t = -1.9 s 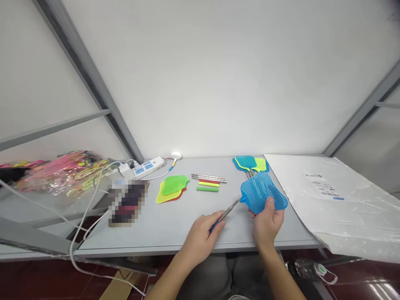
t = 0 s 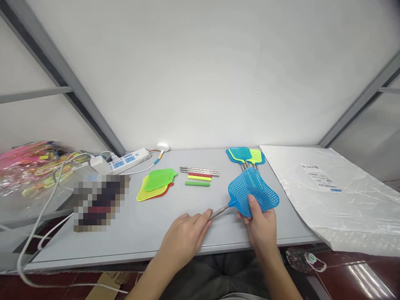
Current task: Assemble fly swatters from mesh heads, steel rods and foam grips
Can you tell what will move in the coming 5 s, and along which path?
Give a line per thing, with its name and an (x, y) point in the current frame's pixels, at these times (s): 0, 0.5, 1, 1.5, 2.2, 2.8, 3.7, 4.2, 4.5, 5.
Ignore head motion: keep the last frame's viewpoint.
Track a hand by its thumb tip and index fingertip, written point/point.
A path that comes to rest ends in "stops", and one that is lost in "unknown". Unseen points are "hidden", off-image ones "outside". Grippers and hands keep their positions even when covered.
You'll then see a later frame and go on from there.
blue mesh swatter head: (252, 193) (261, 194) (243, 201) (261, 189) (278, 190) (373, 187) hidden hidden hidden hidden
steel rod with blue grip: (211, 217) (218, 223) (204, 279) (211, 282) (219, 269) (235, 235) (283, 231) (306, 247) (318, 243) (294, 256)
left hand: (208, 224)/(211, 212) (214, 233)/(219, 219) (226, 242)/(232, 260) (224, 248)/(221, 276) (232, 252)/(231, 279) (218, 246)/(207, 251) (196, 237)/(179, 239) (208, 243)/(191, 247) (146, 181)/(159, 194) (150, 253)/(171, 251)
right hand: (250, 195)/(249, 196) (244, 204)/(252, 214) (228, 220)/(226, 230) (243, 206)/(241, 212) (240, 226)/(232, 241) (304, 203)/(293, 204) (350, 213)/(340, 227) (287, 237)/(272, 238) (315, 232)/(303, 233) (283, 235)/(274, 242)

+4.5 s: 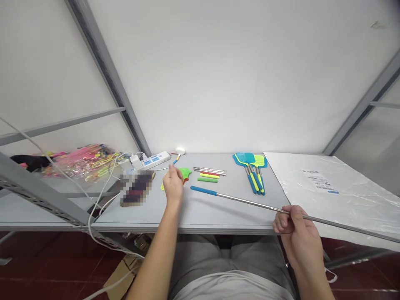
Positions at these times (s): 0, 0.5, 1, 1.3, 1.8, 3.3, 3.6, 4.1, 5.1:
blue mesh swatter head: hidden hidden (339, 187) (342, 192) (348, 200) (308, 233) (298, 211) (280, 209) (259, 149)
steel rod with blue grip: (294, 214) (272, 218) (263, 210) (264, 215) (252, 214) (227, 223) (221, 213) (224, 214) (268, 169)
left hand: (174, 166)/(181, 178) (176, 212)/(189, 214) (193, 218)/(208, 223) (168, 215)/(184, 216) (160, 215)/(176, 218) (186, 213)/(199, 212) (178, 208)/(180, 208) (189, 206)/(196, 205) (236, 193)/(239, 190)
right hand: (292, 206)/(284, 209) (271, 211)/(264, 217) (235, 214)/(231, 219) (257, 216)/(253, 215) (259, 213)/(259, 213) (238, 225)/(235, 221) (290, 208)/(269, 204) (271, 206)/(254, 197) (266, 169)/(271, 162)

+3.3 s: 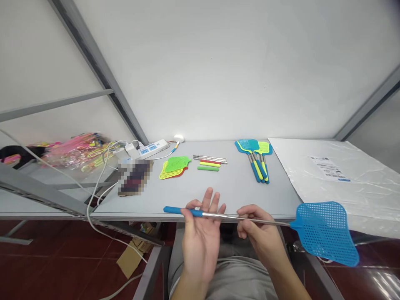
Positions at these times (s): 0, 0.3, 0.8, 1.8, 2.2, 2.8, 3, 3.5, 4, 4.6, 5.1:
blue mesh swatter head: (325, 232) (312, 205) (289, 202) (265, 138) (256, 138) (268, 123) (256, 130) (255, 137) (253, 137) (251, 140) (251, 140)
steel rod with blue grip: (229, 217) (222, 206) (225, 208) (275, 158) (263, 158) (271, 152) (265, 154) (262, 158) (261, 159) (260, 162) (260, 162)
left hand: (184, 206)/(197, 205) (175, 200)/(177, 201) (186, 200)/(195, 197) (238, 184)/(241, 180) (232, 190)/(235, 186) (254, 168)/(257, 159) (256, 164)/(258, 155) (255, 171)/(255, 156) (256, 173)/(257, 159) (254, 170)/(257, 157) (256, 169)/(259, 157)
right hand: (241, 218)/(238, 214) (300, 201)/(275, 195) (277, 199)/(258, 188) (272, 158)/(277, 150) (262, 154)/(262, 152) (271, 145)/(270, 150) (266, 147)/(266, 151) (263, 154)/(262, 157) (259, 157)/(259, 158) (259, 161)/(260, 160) (261, 159)/(262, 165)

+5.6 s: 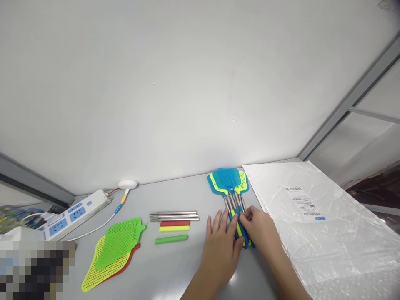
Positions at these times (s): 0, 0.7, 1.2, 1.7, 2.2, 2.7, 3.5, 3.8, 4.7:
green foam grip: (172, 239) (172, 239) (173, 247) (166, 263) (168, 272) (169, 283) (171, 287) hidden hidden
telescopic steel rod: (174, 219) (174, 219) (176, 220) (193, 191) (167, 249) (164, 265) (156, 292) (156, 286) (158, 289)
left hand: (241, 237)/(240, 215) (188, 250)/(195, 239) (158, 271)/(166, 254) (158, 273)/(160, 259) (167, 282)/(168, 276) (168, 283)/(174, 276) (169, 290)/(173, 291) (170, 289)/(175, 285) (166, 296)/(173, 290)
right hand: (243, 211)/(247, 219) (208, 218)/(211, 224) (172, 215)/(173, 216) (185, 197)/(184, 197) (153, 243)/(154, 250) (146, 266)/(138, 282) (134, 278)/outside (135, 274)/(149, 296) (139, 276)/(157, 293)

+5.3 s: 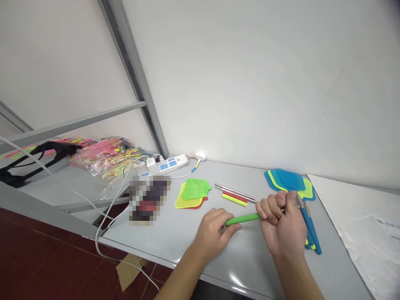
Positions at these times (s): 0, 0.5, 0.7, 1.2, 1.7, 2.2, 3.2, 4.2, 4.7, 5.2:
green foam grip: (242, 219) (247, 217) (247, 221) (240, 223) (184, 241) (181, 242) hidden (220, 284) (222, 290) (233, 296)
telescopic steel rod: (269, 214) (269, 211) (269, 212) (253, 206) (178, 209) (178, 209) (236, 231) (241, 242) (241, 245) (251, 253)
green mesh swatter head: (196, 189) (196, 189) (196, 189) (196, 189) (194, 190) (192, 190) (266, 198) (262, 199) (259, 203) (270, 207)
left hand: (238, 226)/(234, 227) (231, 227)/(226, 233) (233, 232)/(226, 237) (232, 235)/(221, 242) (177, 212)/(186, 226) (173, 215)/(185, 228) (237, 244)/(241, 237) (238, 249)/(250, 263) (237, 248)/(246, 264) (251, 246)/(260, 266)
right hand: (291, 191)/(280, 206) (284, 190)/(281, 201) (280, 190)/(276, 202) (257, 182)/(257, 191) (186, 197)/(194, 177) (186, 201)/(192, 177) (276, 204)/(271, 215) (258, 213)/(265, 227) (254, 222)/(263, 235) (264, 228)/(276, 248)

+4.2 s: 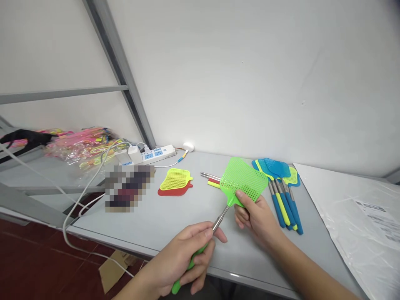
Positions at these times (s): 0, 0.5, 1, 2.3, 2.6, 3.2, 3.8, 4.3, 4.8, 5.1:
green foam grip: (191, 263) (192, 270) (203, 274) outside outside (128, 284) (142, 285) (128, 298) outside outside
telescopic steel rod: (218, 222) (218, 225) (227, 231) outside outside outside hidden hidden hidden outside
green mesh swatter head: (243, 182) (241, 185) (252, 188) hidden hidden hidden hidden hidden hidden hidden
left hand: (214, 229)/(226, 242) (212, 227)/(221, 243) (227, 224)/(236, 244) outside outside (187, 282)/(173, 291) (132, 258)/(129, 284) (114, 266)/(115, 271) outside outside
right hand: (237, 192)/(244, 207) (232, 201)/(241, 215) (241, 205)/(253, 226) outside outside unknown

